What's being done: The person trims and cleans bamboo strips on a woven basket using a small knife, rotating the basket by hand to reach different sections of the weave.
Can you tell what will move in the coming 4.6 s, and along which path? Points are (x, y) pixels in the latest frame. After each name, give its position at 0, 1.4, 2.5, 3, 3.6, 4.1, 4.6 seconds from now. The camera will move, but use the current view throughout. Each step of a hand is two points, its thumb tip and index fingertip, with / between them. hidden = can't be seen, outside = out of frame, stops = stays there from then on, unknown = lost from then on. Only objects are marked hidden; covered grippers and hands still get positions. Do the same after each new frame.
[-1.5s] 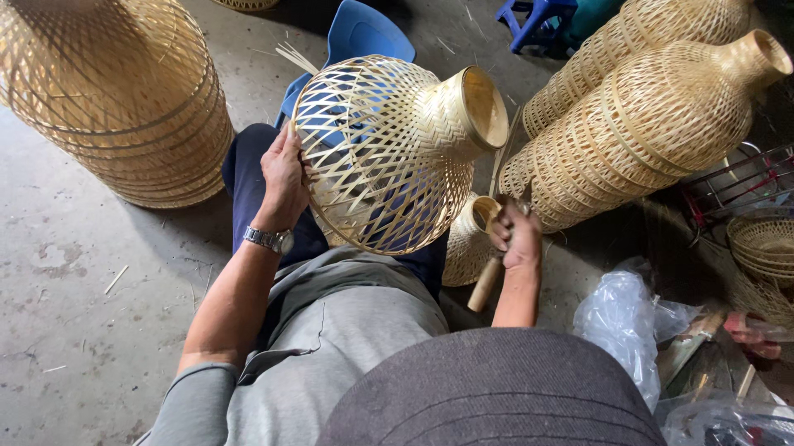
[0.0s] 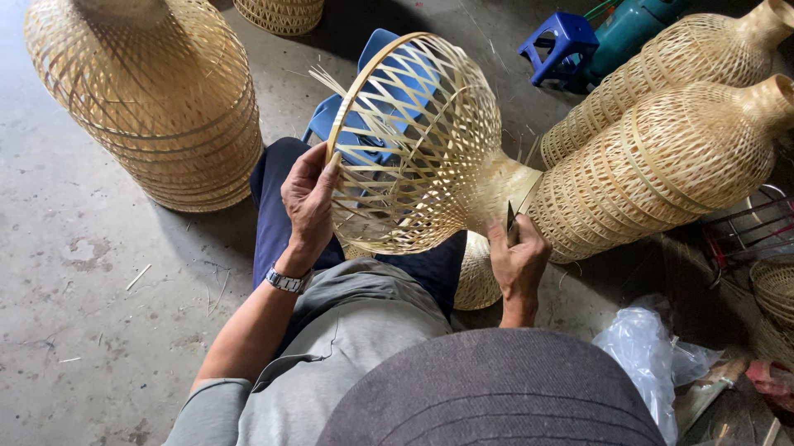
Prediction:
open-weave bamboo basket with narrow neck: (424, 151) (421, 169) (404, 187) (402, 188) (404, 186) (402, 182) (407, 176)
small knife with wooden handle: (512, 233) (501, 252) (488, 259) (490, 258) (493, 253) (510, 244) (496, 243)
left hand: (335, 162)/(333, 143) (344, 183)/(345, 160) (339, 175)/(336, 163) (336, 181)/(337, 169) (338, 191)/(337, 168) (345, 196)/(341, 171) (335, 196)/(337, 171)
right hand: (492, 218)/(505, 244) (484, 231)/(496, 259) (469, 239)/(477, 260) (469, 238)/(480, 260) (472, 238)/(472, 243) (493, 226)/(506, 223) (473, 227)/(486, 247)

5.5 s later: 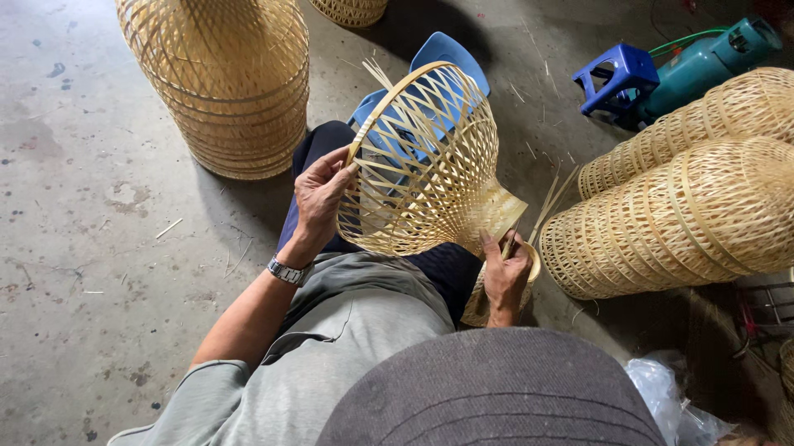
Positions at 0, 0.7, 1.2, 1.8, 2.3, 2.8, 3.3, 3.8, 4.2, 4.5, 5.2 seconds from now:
open-weave bamboo basket with narrow neck: (424, 167) (426, 169) (439, 164) stops
small knife with wooden handle: (506, 251) (505, 250) (439, 214) (436, 208) (435, 212) (436, 210) (439, 209) (439, 209) (439, 209) (436, 208) (433, 205)
left hand: (353, 168)/(353, 148) (358, 171)/(369, 159) (369, 185)/(377, 172) (375, 186)/(387, 168) (386, 178)/(400, 166) (385, 178)/(403, 166) (387, 181)/(404, 163) (387, 183)/(402, 163) stops
right hand: (486, 233)/(487, 240) (495, 230)/(500, 234) (415, 194)/(424, 177) (417, 195)/(422, 184) (415, 195)/(421, 192) (414, 192)/(423, 193) (412, 191)/(421, 190) (414, 191)/(423, 189) (412, 192)/(423, 192) (414, 194)/(420, 189) (400, 194)/(405, 171)

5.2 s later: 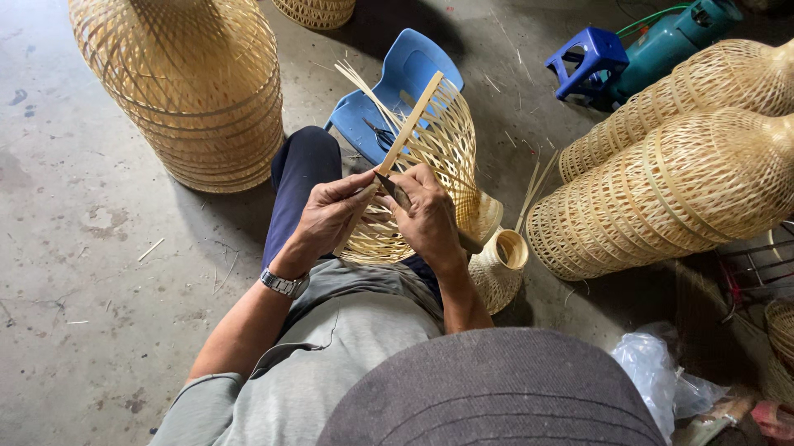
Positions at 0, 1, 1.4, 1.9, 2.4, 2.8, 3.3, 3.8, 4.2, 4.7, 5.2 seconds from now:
open-weave bamboo basket with narrow neck: (421, 170) (420, 170) (421, 170) (424, 172) (408, 168) stops
small knife with wooden handle: (416, 208) (412, 207) (412, 205) (411, 208) (500, 210) (500, 223) (496, 227) stops
left hand: (365, 191)/(378, 172) (365, 191)/(378, 172) (364, 191)/(378, 174) (365, 189)/(375, 173) (345, 174)/(358, 155) (352, 178)/(357, 155) (327, 167)/(339, 157) (326, 170)/(340, 167) (326, 164)/(338, 168) (338, 187)/(345, 167) (333, 180)/(340, 169)
right hand: (382, 200)/(385, 177) (387, 195)/(382, 172) (385, 195)/(379, 171) (382, 193)/(379, 181) (482, 192)/(501, 187) (474, 212)/(484, 213) (471, 219)/(475, 211) (472, 222)/(473, 216) (472, 220)/(473, 218) (474, 220)/(483, 214) (474, 221)/(481, 214)

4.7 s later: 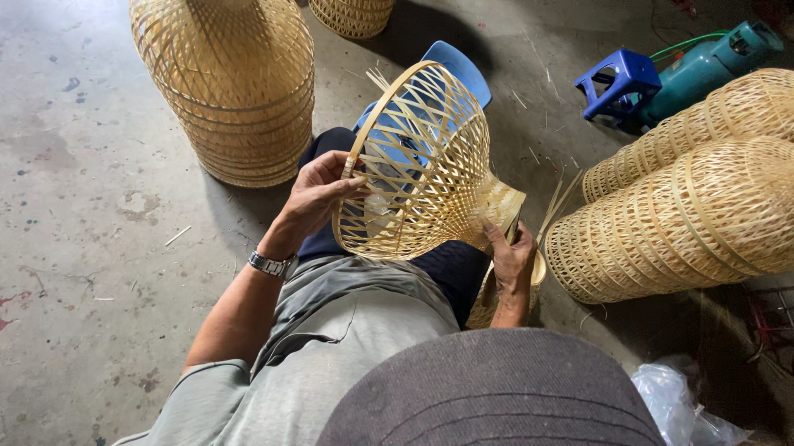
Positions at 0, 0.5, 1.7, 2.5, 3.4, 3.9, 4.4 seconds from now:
left hand: (355, 179)/(363, 161) (351, 172)/(359, 163) (349, 165)/(356, 159) (341, 164)/(348, 159) (352, 184)/(362, 161) (348, 177)/(354, 171) (359, 174)/(360, 168)

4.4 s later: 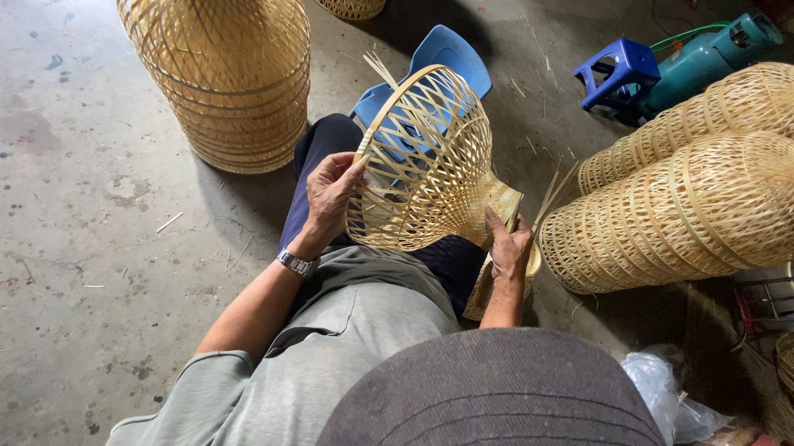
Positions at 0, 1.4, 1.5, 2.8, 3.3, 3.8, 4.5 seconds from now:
left hand: (360, 166)/(361, 159) (357, 188)/(365, 163) (357, 195)/(366, 162) (365, 186)/(372, 164) (364, 187)/(366, 169) (369, 176)/(371, 172) (386, 187)/(372, 146)

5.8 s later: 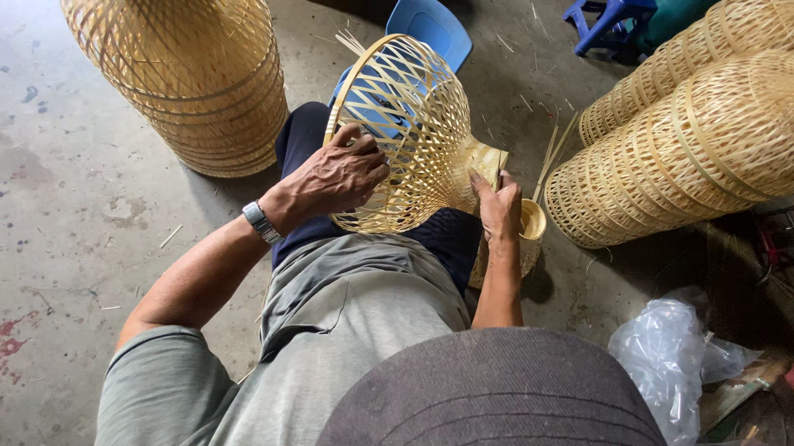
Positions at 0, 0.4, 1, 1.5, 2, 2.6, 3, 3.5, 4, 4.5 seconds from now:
small knife with wooden handle: (498, 183) (499, 181) (499, 180) (500, 179) (498, 180) (496, 181) (514, 180) (516, 189) stops
left hand: (372, 184)/(377, 177) (373, 181)/(377, 172) (391, 192)/(395, 178) (396, 185)/(399, 181) (400, 182)/(400, 180) (320, 151)/(310, 127) (318, 146)/(331, 133) (331, 158)/(337, 134) (331, 166)/(343, 140) (330, 162)/(338, 141)
right hand: (470, 170)/(478, 181) (472, 170)/(476, 174) (472, 168)/(479, 172) (473, 167)/(480, 170) (472, 169)/(482, 173) (470, 172)/(487, 189) (487, 169)/(497, 181) (488, 174)/(505, 197) (489, 178)/(508, 202) (486, 176)/(502, 198)

